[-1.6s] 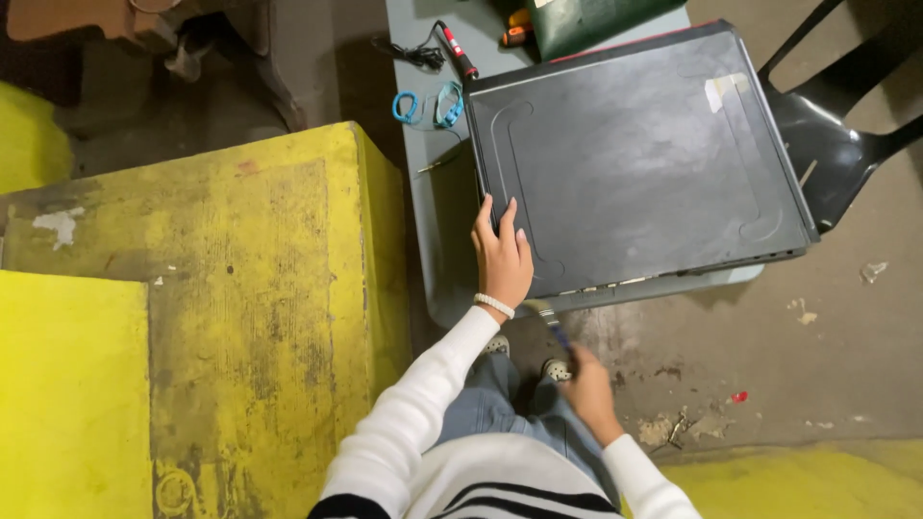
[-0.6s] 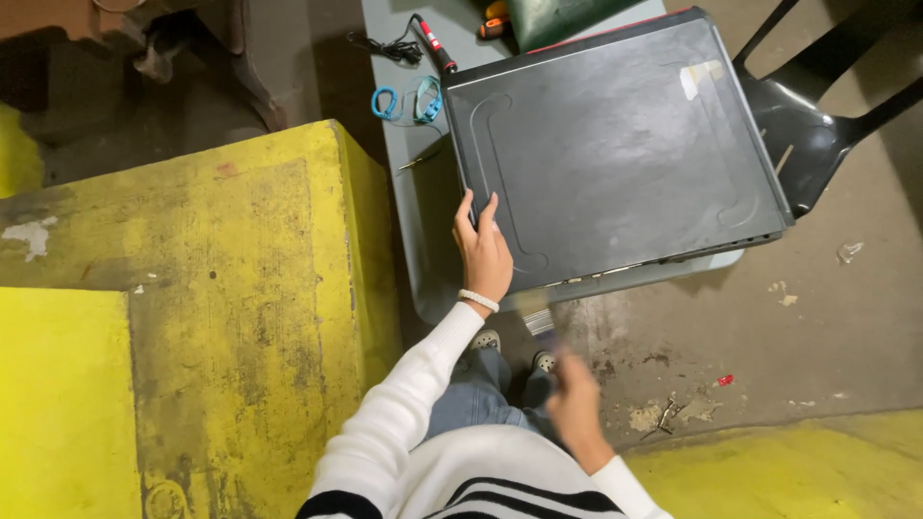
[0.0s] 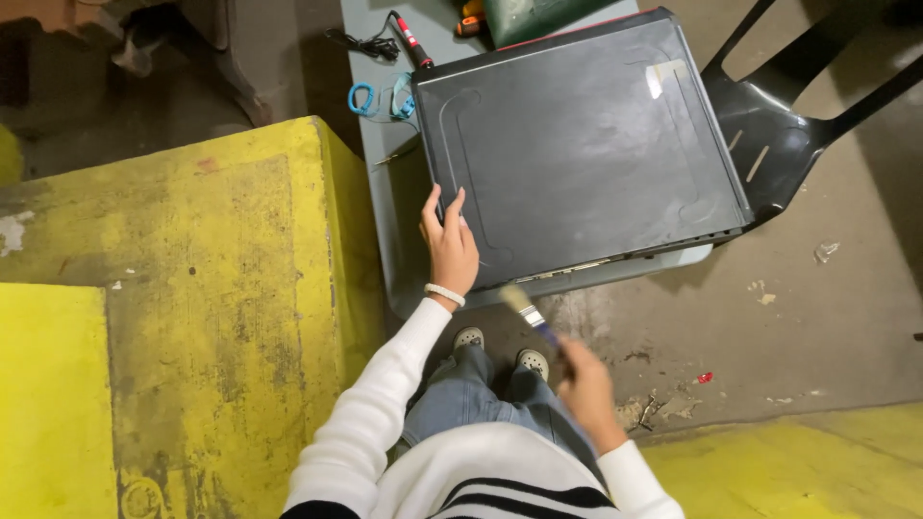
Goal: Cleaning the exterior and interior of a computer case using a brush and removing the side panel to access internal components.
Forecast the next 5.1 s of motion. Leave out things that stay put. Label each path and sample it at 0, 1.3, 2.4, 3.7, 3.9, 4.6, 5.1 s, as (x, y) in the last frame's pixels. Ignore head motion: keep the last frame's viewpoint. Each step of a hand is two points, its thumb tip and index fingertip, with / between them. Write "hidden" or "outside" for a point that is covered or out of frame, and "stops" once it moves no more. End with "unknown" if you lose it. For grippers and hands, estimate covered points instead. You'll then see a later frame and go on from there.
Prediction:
paintbrush with blue and yellow handle: (545, 332) (717, 293) (621, 311) (699, 297) (588, 330) (622, 309) (627, 314)
right hand: (576, 381)/(561, 332) (704, 326)/(711, 300) (644, 349)/(645, 317) (682, 342)/(684, 304) (630, 368)/(611, 330) (623, 350)/(623, 316) (613, 347)/(613, 329)

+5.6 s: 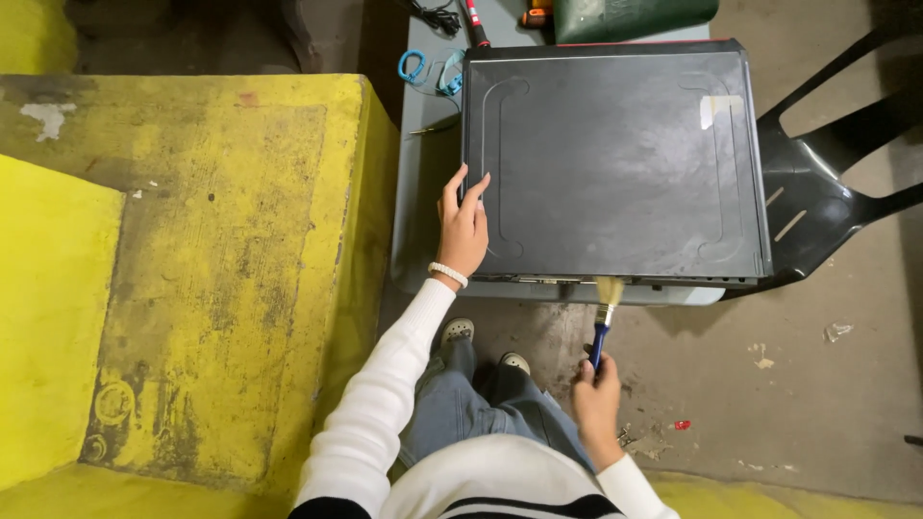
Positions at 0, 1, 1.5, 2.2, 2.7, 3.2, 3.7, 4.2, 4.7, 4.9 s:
paintbrush with blue and yellow handle: (600, 330) (592, 323) (551, 326) (628, 333) (497, 338) (601, 266) (481, 121) (464, 79) (487, 46) (484, 6)
left hand: (478, 204)/(490, 177) (478, 204)/(489, 177) (478, 204)/(491, 176) (477, 203)/(490, 178) (460, 220)/(458, 191) (419, 259)/(423, 240) (365, 229)/(376, 216) (371, 208)/(386, 198) (379, 207)/(392, 199) (385, 214)/(396, 207)
right hand: (582, 362)/(583, 350) (576, 352)/(580, 341) (555, 357)/(551, 350) (604, 365)/(612, 352) (525, 375)/(522, 346) (615, 254)/(628, 260) (484, 90)/(497, 97) (466, 79)/(474, 103) outside/(507, 48) outside/(494, 37)

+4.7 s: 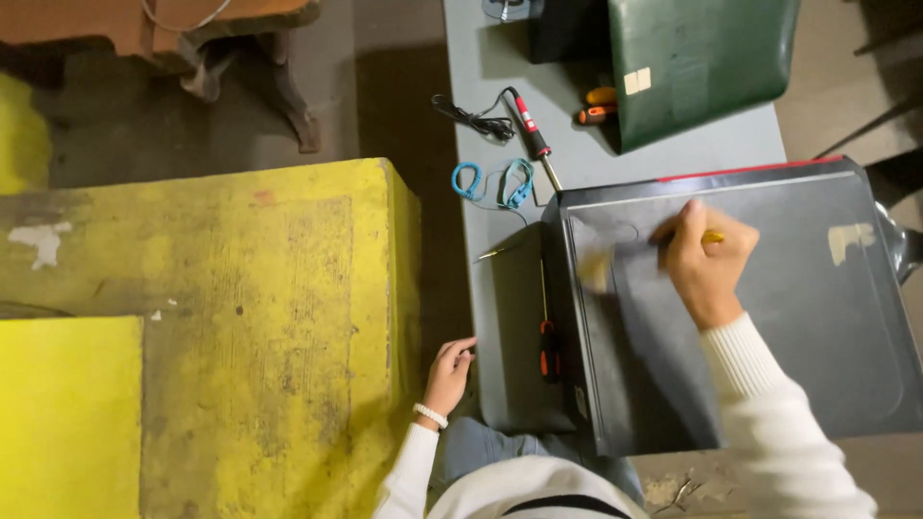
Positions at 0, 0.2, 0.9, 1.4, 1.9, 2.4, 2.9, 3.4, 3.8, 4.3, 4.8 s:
paintbrush with blue and yellow handle: (645, 254) (629, 203) (659, 204) (587, 304) (551, 343) (519, 379) (583, 353) (518, 305) (522, 303) (559, 317) (559, 317)
black computer case side panel: (743, 310) (743, 310) (743, 310) (743, 310) (743, 310) (743, 310) (743, 310) (743, 310) (743, 310) (743, 310) (726, 302)
left hand: (466, 351)/(477, 338) (472, 357)/(480, 344) (481, 357)/(490, 346) (493, 360)/(505, 346) (455, 368)/(465, 353) (485, 374)/(494, 399) (566, 359)/(585, 367) (519, 325)/(507, 315) (506, 311)/(506, 310) (578, 340)/(554, 315) (608, 430)/(574, 422)
right hand: (687, 200)/(669, 255) (648, 192)/(642, 233) (688, 197)/(666, 232) (576, 303)/(600, 325) (494, 282)/(518, 283) (496, 375)/(513, 400) (628, 462)/(613, 430) (907, 363)/(917, 340) (882, 394)/(895, 402) (877, 414)/(822, 429) (843, 408)/(824, 411)

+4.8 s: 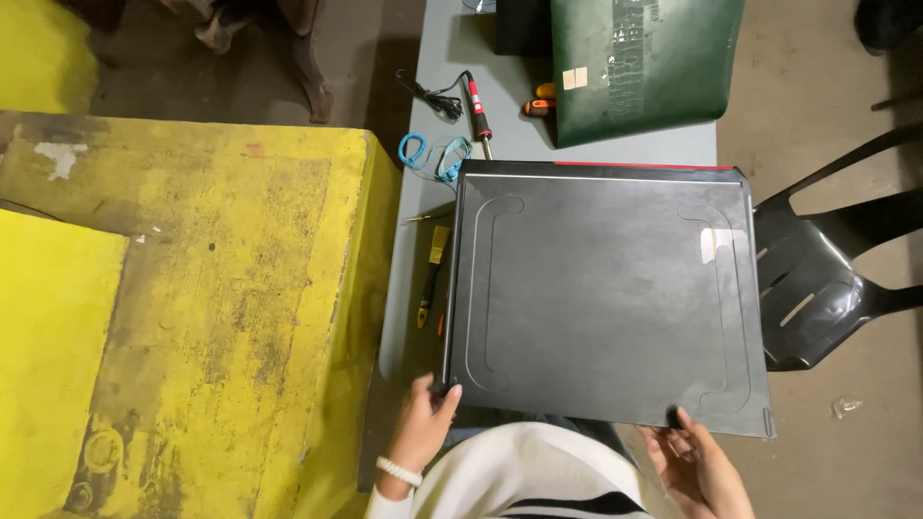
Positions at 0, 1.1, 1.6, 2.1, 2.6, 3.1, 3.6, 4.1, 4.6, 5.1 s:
paintbrush with blue and yellow handle: (431, 275) (431, 275) (431, 275) (431, 275) (431, 275) (431, 275) hidden hidden hidden (413, 282)
black computer case side panel: (603, 297) (606, 324) (629, 338) (637, 262) (666, 192) (570, 38) (455, 279) (278, 348) (281, 311) (259, 286)
left hand: (458, 389)/(439, 381) (467, 421)/(465, 416) (440, 439)/(438, 405) (413, 408)/(443, 371) (450, 316)/(428, 268) (304, 171)/(387, 211) (300, 325)/(317, 310) (136, 457)/(169, 453) (139, 435)/(196, 409) (122, 417)/(188, 384)
right hand: (681, 411)/(668, 414) (682, 437)/(676, 437) (780, 454)/(772, 479) (917, 355)/(882, 348) (839, 271)/(852, 297) (769, 125)/(792, 128) (498, 134)/(488, 157) (453, 277)/(440, 268) (403, 283)/(397, 271) (403, 293)/(387, 291)

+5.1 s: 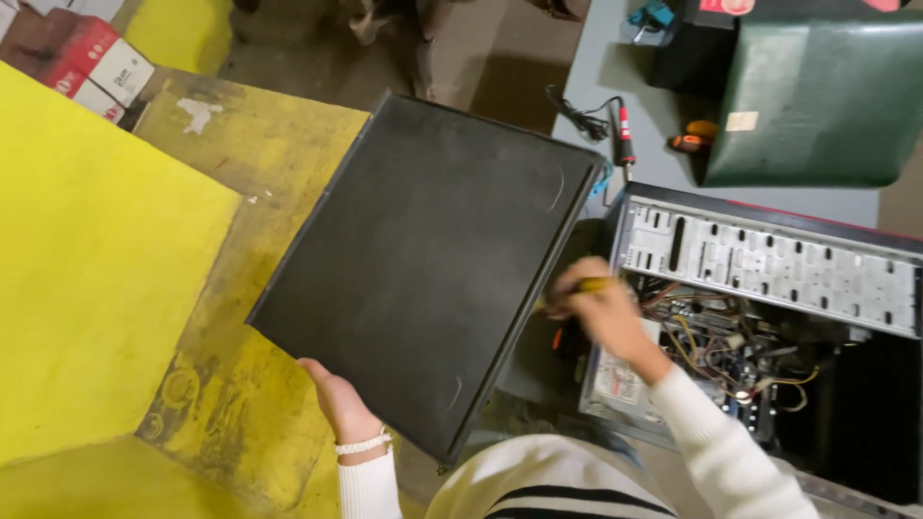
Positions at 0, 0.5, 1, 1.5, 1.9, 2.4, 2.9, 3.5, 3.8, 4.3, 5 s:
paintbrush with blue and yellow handle: (568, 293) (662, 397) (665, 409) (688, 426) (714, 342) (721, 152) (766, 107) (694, 203) (633, 329) (615, 383) (535, 377)
black computer case side panel: (430, 267) (530, 284) (521, 305) (501, 298) (500, 294) (504, 308) (494, 305) (479, 317) (487, 309) (501, 300) (543, 287)
left hand: (300, 364)/(341, 346) (431, 403)/(449, 394) (418, 440)/(445, 410) (401, 435)/(423, 418) (398, 426)/(425, 407) (398, 431)/(424, 399) (389, 436)/(414, 402) (389, 444)/(416, 429) (391, 438)/(420, 410) (398, 428)/(421, 406) (420, 404)/(437, 390)
right hand: (575, 302)/(559, 296) (713, 407)/(698, 400) (712, 415)/(712, 414) (736, 430)/(734, 440) (750, 339)/(718, 349) (745, 167)/(736, 181) (778, 125)/(765, 132) (731, 190)/(716, 234) (660, 317)/(670, 333) (640, 373)/(646, 393) (538, 383)/(558, 398)

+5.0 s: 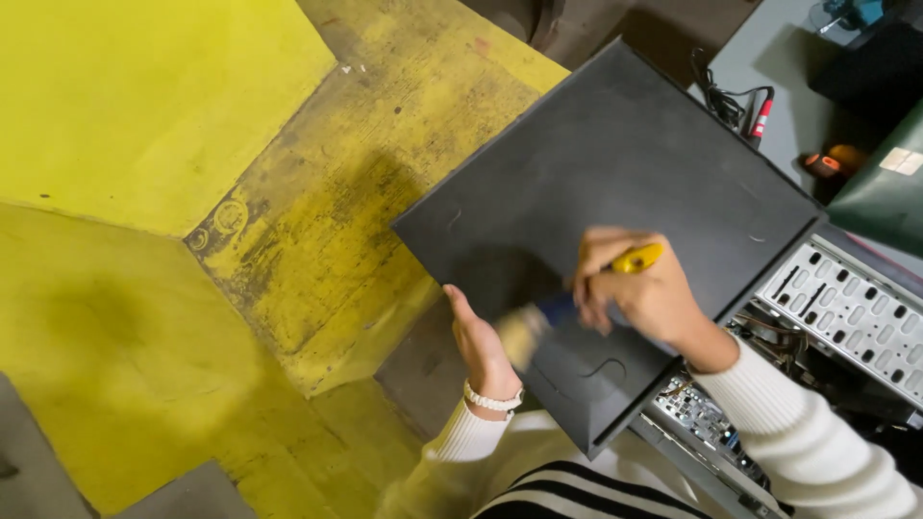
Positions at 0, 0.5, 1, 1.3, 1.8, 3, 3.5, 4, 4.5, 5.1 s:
paintbrush with blue and yellow handle: (571, 303) (571, 219) (536, 262) (486, 168) (549, 139) (631, 64) (615, 97) (654, 144) (635, 127) (585, 181)
black computer case side panel: (609, 234) (614, 228) (633, 237) (644, 248) (616, 234) (581, 236) (580, 230) (576, 229) (574, 226) (566, 226)
left hand: (446, 292)/(463, 291) (447, 291)/(463, 288) (457, 304)/(490, 298) (460, 297)/(477, 304) (444, 294)/(458, 297) (413, 303)/(431, 307) (426, 299)/(460, 292) (422, 297)/(456, 290) (414, 283)/(441, 303) (413, 281)/(428, 320)
right hand: (582, 298)/(595, 318) (577, 205)/(591, 236) (522, 232)/(536, 242) (503, 163)/(490, 174) (550, 155)/(539, 164) (647, 71)/(624, 65) (609, 119)/(594, 133) (648, 175)/(628, 188) (642, 158)/(631, 155) (618, 174)/(600, 203)

